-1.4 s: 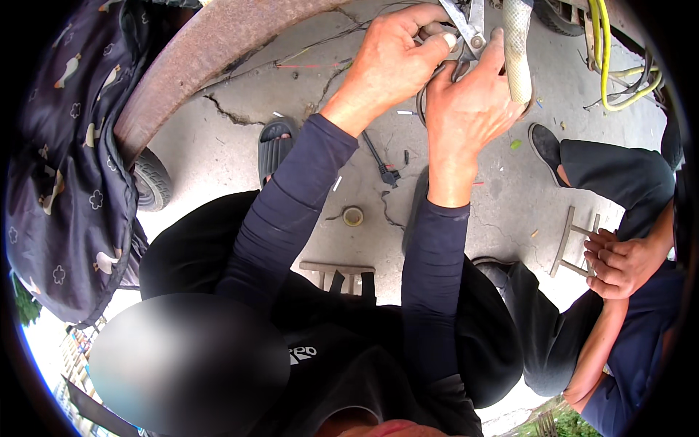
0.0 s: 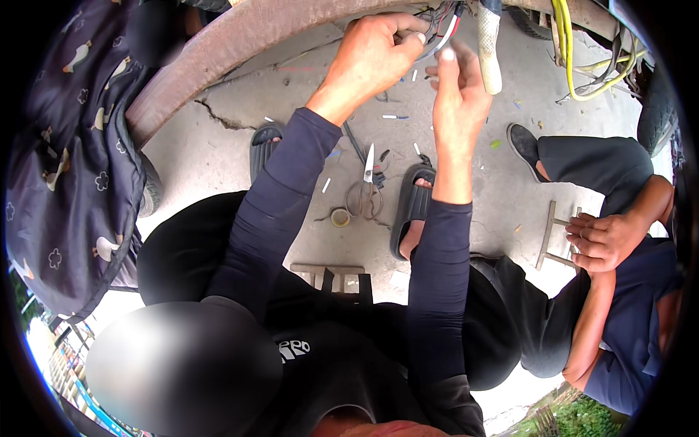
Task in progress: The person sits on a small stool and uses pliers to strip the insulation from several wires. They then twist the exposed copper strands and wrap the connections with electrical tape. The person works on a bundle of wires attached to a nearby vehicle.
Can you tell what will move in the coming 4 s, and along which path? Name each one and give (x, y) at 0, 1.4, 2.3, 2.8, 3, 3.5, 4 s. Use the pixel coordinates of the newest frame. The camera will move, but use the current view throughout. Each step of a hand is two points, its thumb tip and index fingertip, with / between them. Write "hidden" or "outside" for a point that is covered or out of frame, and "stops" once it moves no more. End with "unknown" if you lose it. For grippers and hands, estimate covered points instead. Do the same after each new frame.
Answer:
bundle of thin vehicle wires: (437, 24) (434, 11) (460, 22) (464, 26) stops
left hand: (419, 41)/(421, 30) (423, 28)/(428, 14) (452, 30)/(451, 21) (459, 28)/(458, 35) (456, 26)/(455, 34) (457, 25)/(454, 32) (454, 26)/(446, 32)
right hand: (439, 58)/(444, 48) (441, 9)/(428, 5) (457, 35)/(453, 23) (467, 37)/(465, 27) (474, 37)/(466, 30) (460, 34)/(456, 31) (473, 43)/(464, 39)

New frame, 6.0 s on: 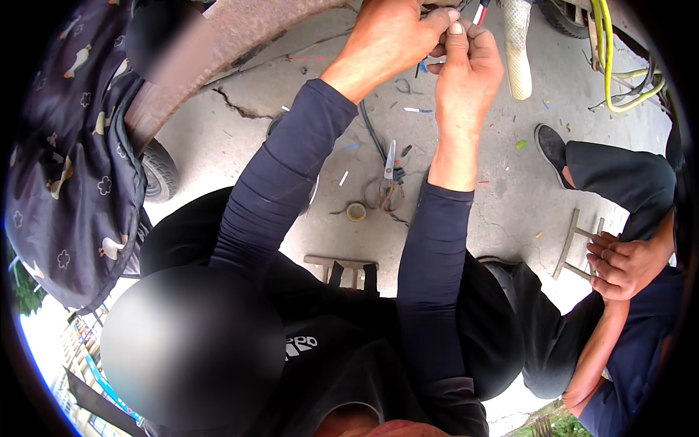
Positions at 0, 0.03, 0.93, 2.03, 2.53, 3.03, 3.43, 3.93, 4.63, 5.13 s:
metal scissors: (388, 178) (388, 178) (388, 178) (388, 178) (388, 178) (388, 178) (388, 178) (388, 178) (391, 181) (380, 203)
bundle of thin vehicle wires: (461, 11) (462, 11) (465, 13) (451, 18) hidden hidden hidden hidden hidden (448, 19)
left hand: (449, 8)/(444, 2) (451, 8)/(445, 3) (470, 12)/(476, 29) (448, 8)/(448, 10) (434, 13)/(429, 22) (449, 22)/(444, 29) (462, 22)/(450, 36) (399, 7)/outside (307, 270)/(307, 266) (302, 277)/(304, 272)
right hand: (454, 23)/(447, 24) (455, 24)/(449, 25) (487, 59)/(466, 48) (464, 77)/(463, 66) (433, 55)/(444, 44) (455, 63)/(462, 70) (478, 100)/(472, 96) (410, 190)/(413, 191) (350, 246)/(370, 240) (356, 264)/(365, 257)

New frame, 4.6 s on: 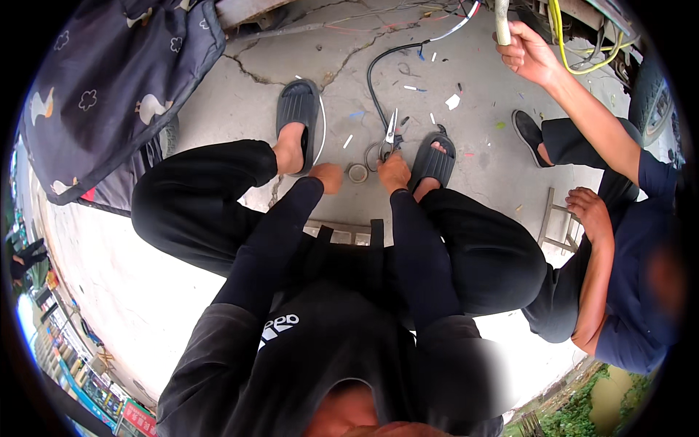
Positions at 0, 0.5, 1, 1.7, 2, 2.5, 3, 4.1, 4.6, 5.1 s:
metal scissors: (389, 142) (378, 162) (374, 189) stops
short white wire: (324, 128) (324, 128) (319, 122) (389, 105) (393, 164) (383, 148) (363, 158) (395, 70) (426, 4) (427, 0)
left hand: (334, 183)/(332, 182) (332, 185)/(332, 184) (313, 150)/(314, 153) (392, 169)/(394, 170) (393, 292)/(401, 282) (359, 342)/(365, 334) (384, 321)/(385, 297) (448, 102)/(432, 94) outside outside
right hand: (375, 161)/(392, 157) (380, 179)/(387, 175) (377, 199)/(381, 195) (406, 148)/(388, 155) (409, 220)/(392, 202) (374, 350)/(382, 336) (401, 316)/(407, 301) (493, 108)/(488, 114) (491, 10)/(500, 5) outside

